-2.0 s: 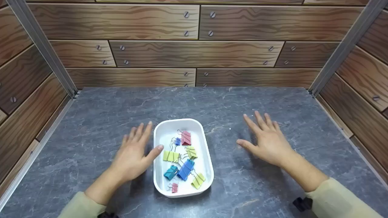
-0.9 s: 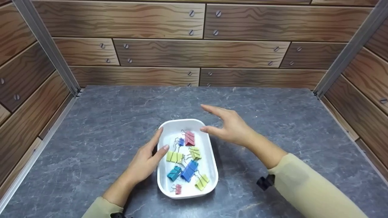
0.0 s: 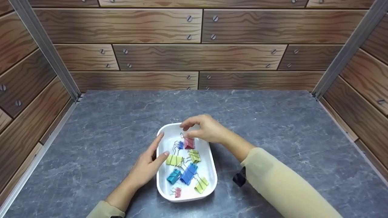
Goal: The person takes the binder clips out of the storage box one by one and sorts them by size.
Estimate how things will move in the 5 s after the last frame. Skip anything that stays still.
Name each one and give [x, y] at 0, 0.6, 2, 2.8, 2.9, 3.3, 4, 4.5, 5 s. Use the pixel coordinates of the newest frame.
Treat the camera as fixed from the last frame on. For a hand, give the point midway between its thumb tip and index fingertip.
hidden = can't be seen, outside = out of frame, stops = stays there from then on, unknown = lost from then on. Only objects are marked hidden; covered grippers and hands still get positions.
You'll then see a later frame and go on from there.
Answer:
large pink binder clip: [189, 143] [189, 143] [191, 145] [211, 118] [216, 118] [223, 124] [220, 126] stops
right hand: [189, 133] [187, 135] [188, 139] [218, 111] [222, 110] [228, 115] [226, 117] stops

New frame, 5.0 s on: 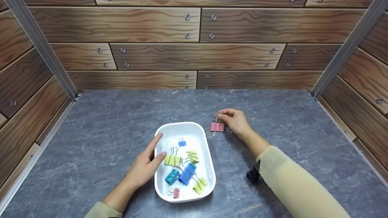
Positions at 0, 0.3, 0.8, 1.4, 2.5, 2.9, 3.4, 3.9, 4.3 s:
right hand: [223, 118] [224, 118] [228, 110] [196, 133] [186, 161] [185, 164] [185, 167] stops

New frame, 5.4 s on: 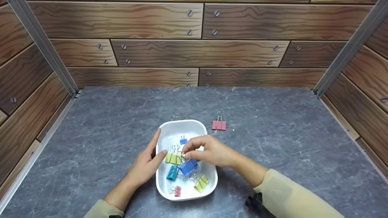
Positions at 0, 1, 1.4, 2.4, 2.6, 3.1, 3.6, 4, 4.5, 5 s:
large blue binder clip: [189, 167] [212, 127] [224, 120] [236, 123] stops
right hand: [189, 158] [218, 118] [230, 111] [242, 114] [242, 115] [242, 116] [243, 116] [249, 111] [232, 111] [201, 127]

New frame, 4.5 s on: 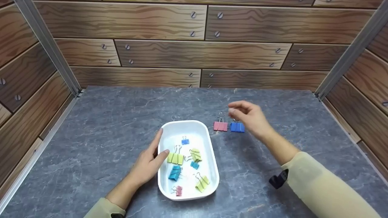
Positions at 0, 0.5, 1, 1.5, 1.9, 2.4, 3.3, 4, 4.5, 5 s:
large yellow binder clip: [176, 159] [176, 159] [176, 159] [176, 159] [176, 159] [176, 159] [176, 158] [176, 155] [179, 154] [181, 150]
right hand: [234, 112] [203, 127] [187, 138] [183, 142] [183, 145] [183, 149] [183, 153] [183, 149] [185, 149] [186, 143]

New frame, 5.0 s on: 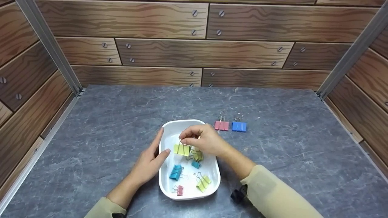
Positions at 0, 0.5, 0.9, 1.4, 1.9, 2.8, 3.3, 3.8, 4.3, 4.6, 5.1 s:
large yellow binder clip: [182, 150] [186, 143] [196, 132] [222, 117] [248, 114] [258, 123] [258, 126] stops
right hand: [187, 142] [189, 134] [201, 123] [226, 109] [252, 105] [261, 114] [261, 118] [260, 118] [261, 118] [266, 115] [247, 113]

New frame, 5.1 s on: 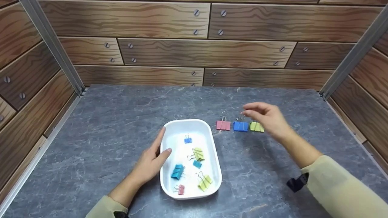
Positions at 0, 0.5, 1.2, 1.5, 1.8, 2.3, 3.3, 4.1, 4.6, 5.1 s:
medium teal binder clip: [178, 171] [178, 171] [178, 171] [178, 171] [178, 171] [179, 172] [183, 172] [186, 164] [188, 153] [211, 130]
right hand: [249, 113] [213, 135] [190, 162] [189, 168] [189, 170] [190, 173] [189, 168] [191, 156] [195, 144] [217, 122]

